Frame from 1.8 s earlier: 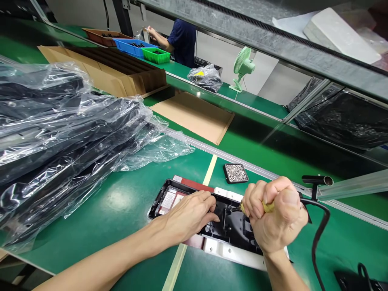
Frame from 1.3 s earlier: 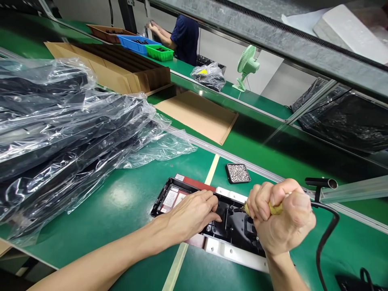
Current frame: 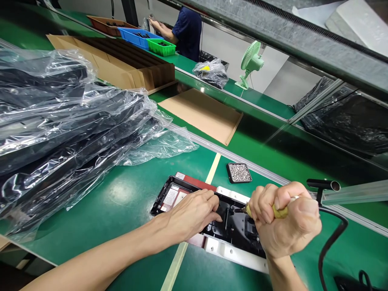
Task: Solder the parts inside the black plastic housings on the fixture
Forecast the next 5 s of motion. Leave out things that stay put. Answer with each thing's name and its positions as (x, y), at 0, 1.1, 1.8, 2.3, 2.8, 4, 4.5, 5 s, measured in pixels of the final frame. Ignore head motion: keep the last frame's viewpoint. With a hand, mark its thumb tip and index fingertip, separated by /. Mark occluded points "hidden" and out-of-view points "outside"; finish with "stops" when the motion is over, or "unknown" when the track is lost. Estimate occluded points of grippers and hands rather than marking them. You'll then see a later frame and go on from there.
yellow-handled soldering iron: (274, 211) (273, 211) (273, 210) (273, 210) (273, 211) (280, 211) stops
right hand: (291, 189)/(281, 209) (288, 189)/(281, 210) (290, 191)/(281, 210) (292, 191)/(282, 209) (293, 192)/(281, 210) (300, 189)/(285, 209) stops

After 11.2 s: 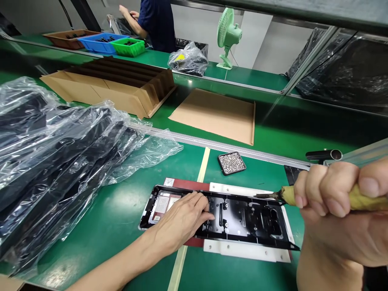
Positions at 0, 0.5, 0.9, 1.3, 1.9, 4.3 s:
yellow-handled soldering iron: hidden (325, 207) (295, 224) (261, 241) (252, 236) (244, 230)

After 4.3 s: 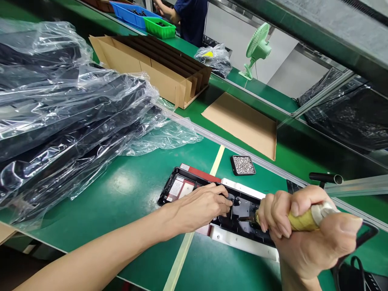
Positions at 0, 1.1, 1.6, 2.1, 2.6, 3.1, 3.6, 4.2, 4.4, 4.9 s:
right hand: (335, 206)/(301, 216) (345, 204)/(297, 214) (355, 204)/(299, 212) (346, 204)/(296, 214) (349, 207)/(295, 215) (349, 206)/(294, 214) (339, 204)/(295, 214) stops

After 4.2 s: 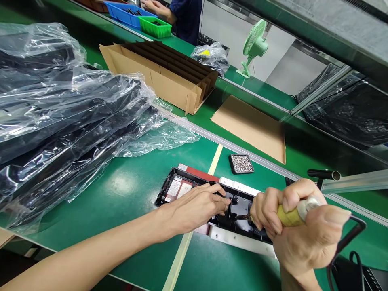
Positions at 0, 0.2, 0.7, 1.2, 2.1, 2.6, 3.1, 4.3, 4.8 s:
right hand: (333, 200)/(289, 211) (334, 199)/(290, 211) (333, 200)/(289, 211) (332, 198)/(288, 209) (341, 204)/(288, 210) (340, 201)/(288, 208) (339, 201)/(289, 209) (341, 201)/(291, 208) (334, 197)/(288, 208)

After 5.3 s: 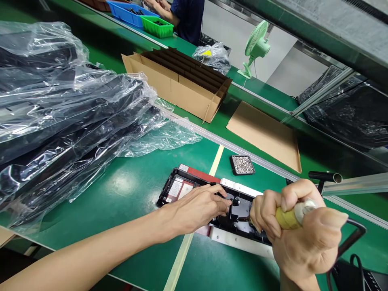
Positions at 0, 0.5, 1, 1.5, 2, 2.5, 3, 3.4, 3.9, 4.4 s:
yellow-handled soldering iron: (279, 217) (277, 218) (272, 217) stops
left hand: (218, 211)/(231, 213) (223, 211)/(227, 216) stops
right hand: (337, 203)/(288, 212) (333, 208)/(286, 214) (320, 205)/(281, 211) (317, 202)/(280, 211) (316, 200)/(279, 208) (319, 199)/(280, 208) (319, 199)/(281, 209) (320, 198)/(280, 207) (327, 200)/(282, 210) (325, 199)/(285, 211)

